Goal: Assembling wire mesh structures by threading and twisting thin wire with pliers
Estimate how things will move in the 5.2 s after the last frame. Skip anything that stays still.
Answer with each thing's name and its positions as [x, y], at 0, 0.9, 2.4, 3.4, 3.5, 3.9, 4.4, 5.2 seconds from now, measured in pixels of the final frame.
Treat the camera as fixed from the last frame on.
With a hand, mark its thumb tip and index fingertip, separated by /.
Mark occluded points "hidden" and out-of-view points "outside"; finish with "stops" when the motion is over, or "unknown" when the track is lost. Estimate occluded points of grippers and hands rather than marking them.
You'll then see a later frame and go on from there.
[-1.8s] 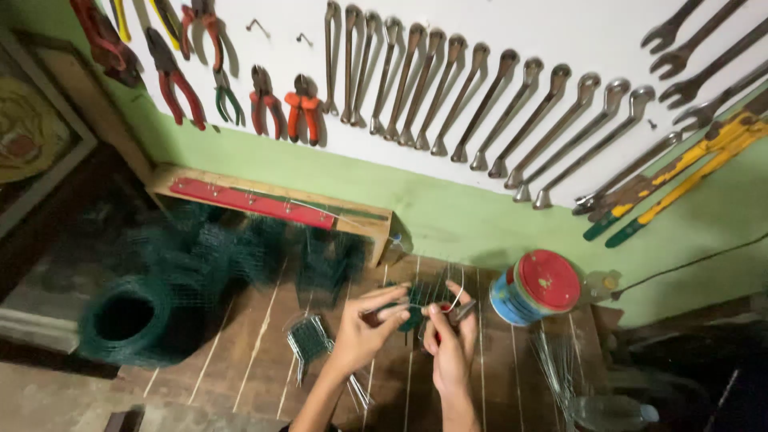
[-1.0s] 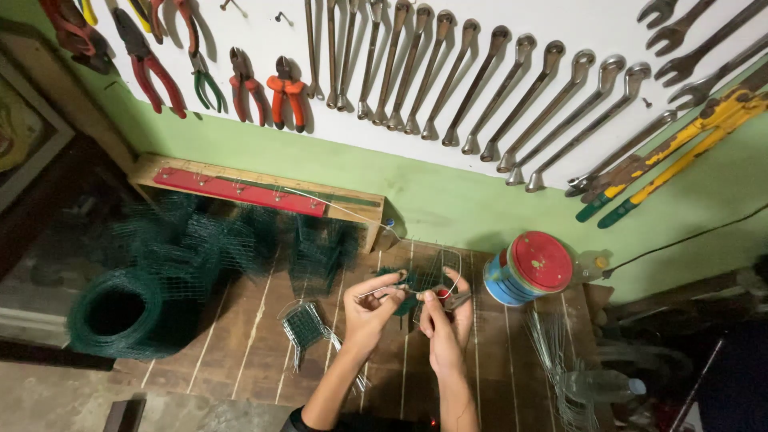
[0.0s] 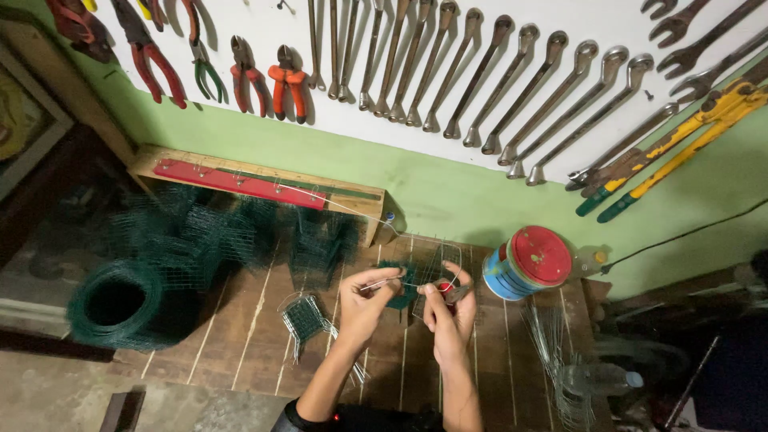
red-handled needle-nose pliers: [452, 294] [445, 284] [467, 285] [485, 289] [485, 292] [487, 294] [481, 294] [489, 291]
bent wire frame with green mesh attached: [415, 266] [398, 255] [426, 265] [453, 263] [453, 266] [453, 265] [452, 266] [457, 262]
left hand: [395, 284]/[399, 272] [378, 279]/[371, 258] [421, 295]/[416, 259] [442, 292]/[435, 259] [443, 293]/[436, 261] [443, 286]/[433, 265] [440, 287]/[433, 264] [450, 297]/[441, 259]
right hand: [430, 287]/[444, 264] [431, 280]/[424, 268] [460, 276]/[447, 273] [471, 282]/[460, 280] [471, 283]/[460, 281] [470, 284]/[459, 282] [467, 286]/[457, 284] [475, 283]/[462, 284]

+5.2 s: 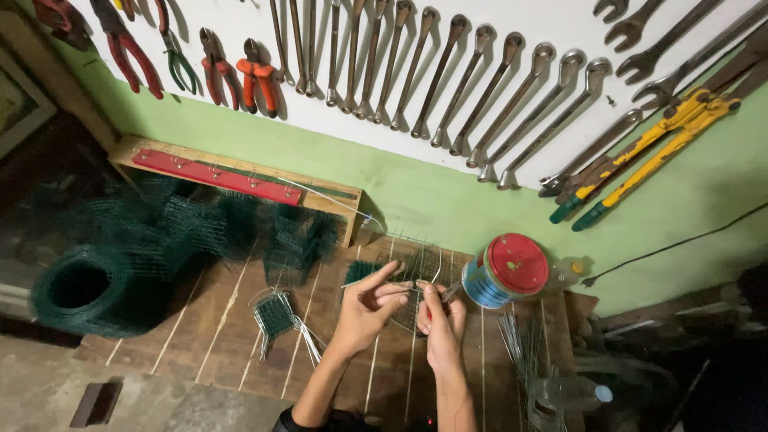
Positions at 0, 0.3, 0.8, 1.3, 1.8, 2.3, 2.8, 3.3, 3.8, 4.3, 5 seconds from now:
red-handled needle-nose pliers: [444, 296] [441, 299] [433, 304] [427, 307] [430, 305] [449, 307] [445, 314] [440, 311] [430, 313] [409, 311] [388, 313]
bent wire frame with green mesh attached: [413, 265] [410, 269] [406, 272] [402, 272] [406, 272] [399, 286] [379, 280] [386, 269] [384, 265] [364, 260] [346, 258]
left hand: [403, 300]/[397, 262] [401, 297]/[389, 261] [395, 291]/[382, 260] [388, 291]/[377, 264] [392, 288]/[386, 263] [379, 292]/[360, 242] [362, 268]/[358, 256] [371, 285]/[357, 244] [395, 296]/[391, 264] [376, 294]/[368, 262] [358, 296]/[351, 257]
right hand: [430, 287]/[418, 288] [426, 289]/[414, 289] [415, 293]/[409, 296] [409, 294]/[401, 293] [413, 294]/[409, 292] [445, 285]/[436, 274] [436, 303]/[428, 294] [433, 292]/[427, 300] [427, 292]/[417, 301] [404, 291]/[396, 298] [383, 293]/[375, 300]

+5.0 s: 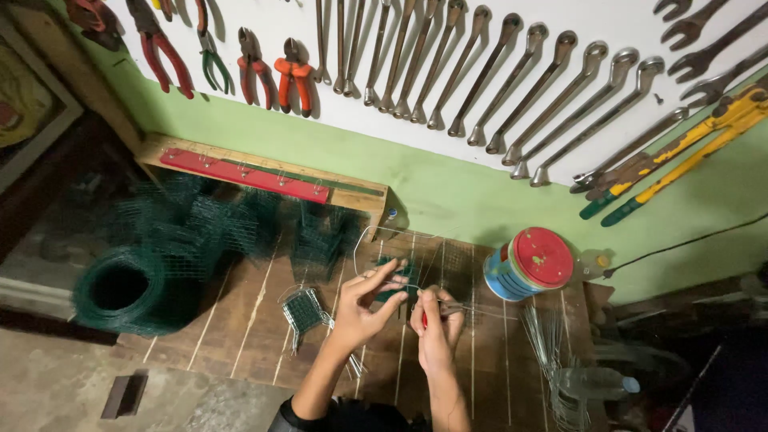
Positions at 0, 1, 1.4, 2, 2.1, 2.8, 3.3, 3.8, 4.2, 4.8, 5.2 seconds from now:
left hand: [404, 296]/[397, 258] [400, 290]/[398, 261] [401, 295]/[396, 263] [398, 295]/[394, 263] [398, 297]/[394, 264] [395, 285]/[386, 265] [391, 290]/[390, 260] [388, 285]/[384, 258] [388, 280]/[383, 259] [387, 286]/[385, 262] [381, 280]/[381, 260]

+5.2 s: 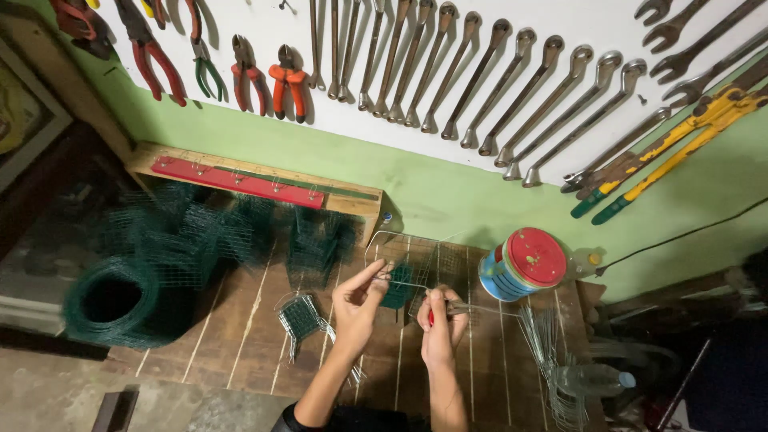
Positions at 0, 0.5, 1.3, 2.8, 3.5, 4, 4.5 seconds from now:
red-handled needle-nose pliers: [440, 311] [437, 313] [464, 329] [424, 342] [339, 303] [330, 302] [359, 315]
bent wire frame with green mesh attached: [401, 259] [396, 264] [448, 279] [420, 380] [275, 285] [280, 286] [373, 345]
left hand: [382, 281]/[382, 261] [373, 279]/[376, 263] [380, 278]/[374, 254] [331, 332]/[340, 322] [297, 303]/[289, 306] [297, 305]/[288, 301] [310, 324]/[290, 313]
right hand: [435, 292]/[429, 296] [428, 292]/[422, 300] [441, 311]/[432, 322] [406, 342]/[410, 345] [337, 305]/[344, 307] [330, 308]/[341, 312] [358, 319]/[363, 320]

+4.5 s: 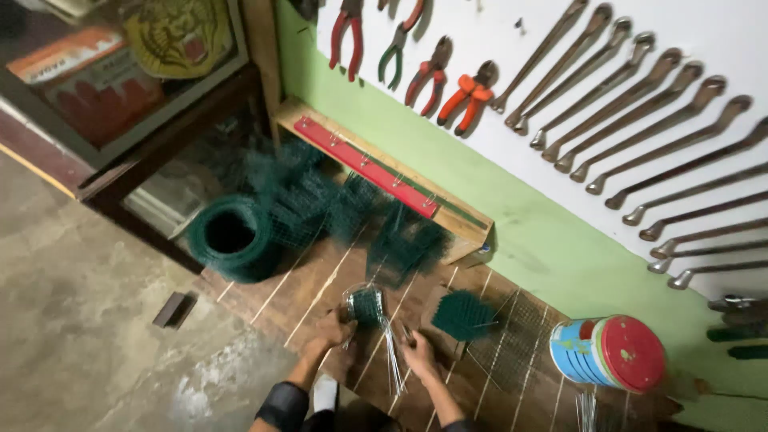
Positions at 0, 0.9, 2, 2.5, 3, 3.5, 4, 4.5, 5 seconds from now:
red-handled needle-nose pliers: [410, 340] [496, 427] [442, 387] stops
bent bare wire frame: hidden hidden hidden hidden hidden hidden outside outside [468, 343]
left hand: [356, 322]/[341, 302] [412, 361]/[403, 336] outside outside outside outside outside outside [445, 342]/[446, 320]
right hand: [402, 337]/[405, 339] outside/[505, 425] outside outside outside outside outside outside [454, 380]/[478, 350]

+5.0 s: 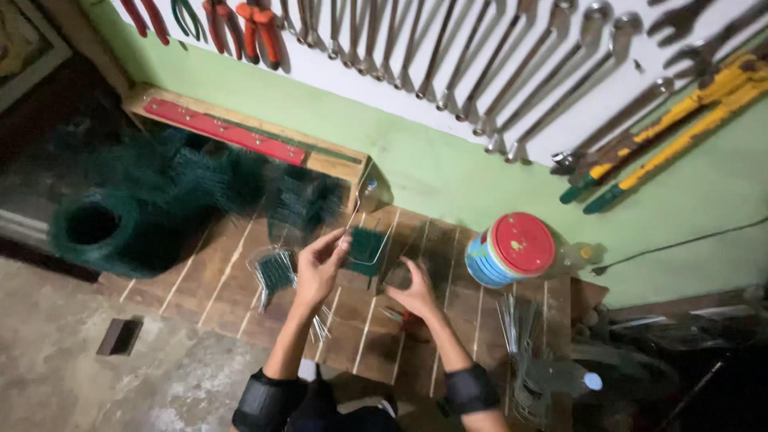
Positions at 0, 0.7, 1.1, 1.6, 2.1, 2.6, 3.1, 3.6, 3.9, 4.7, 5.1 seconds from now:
bent bare wire frame: [367, 240] [322, 211] [322, 203] [324, 201] [327, 201] [336, 213] [340, 218] [322, 212] [321, 217] [337, 209] [343, 211]
small green mesh square: hidden [346, 249] [350, 236] [367, 231] [382, 218] [344, 216] [342, 223] [323, 217] [323, 220] [338, 214] [342, 217]
left hand: [345, 244]/[345, 230] [298, 214]/[301, 202] [299, 208]/[302, 197] [302, 206]/[304, 195] [298, 198]/[301, 190] [308, 212]/[313, 200] [310, 211]/[320, 200] [322, 222]/[301, 191] [319, 224]/[299, 192] [335, 217]/[325, 185] [349, 221]/[329, 186]
right hand: [385, 286]/[402, 259] [334, 257]/[367, 228] [340, 243]/[368, 213] [371, 221]/[377, 204] [382, 232]/[392, 234] [340, 233]/[359, 200] [363, 218]/[376, 209] [350, 222]/[362, 216] [365, 209]/[365, 209] [373, 204]/[375, 190] [379, 205]/[374, 198]

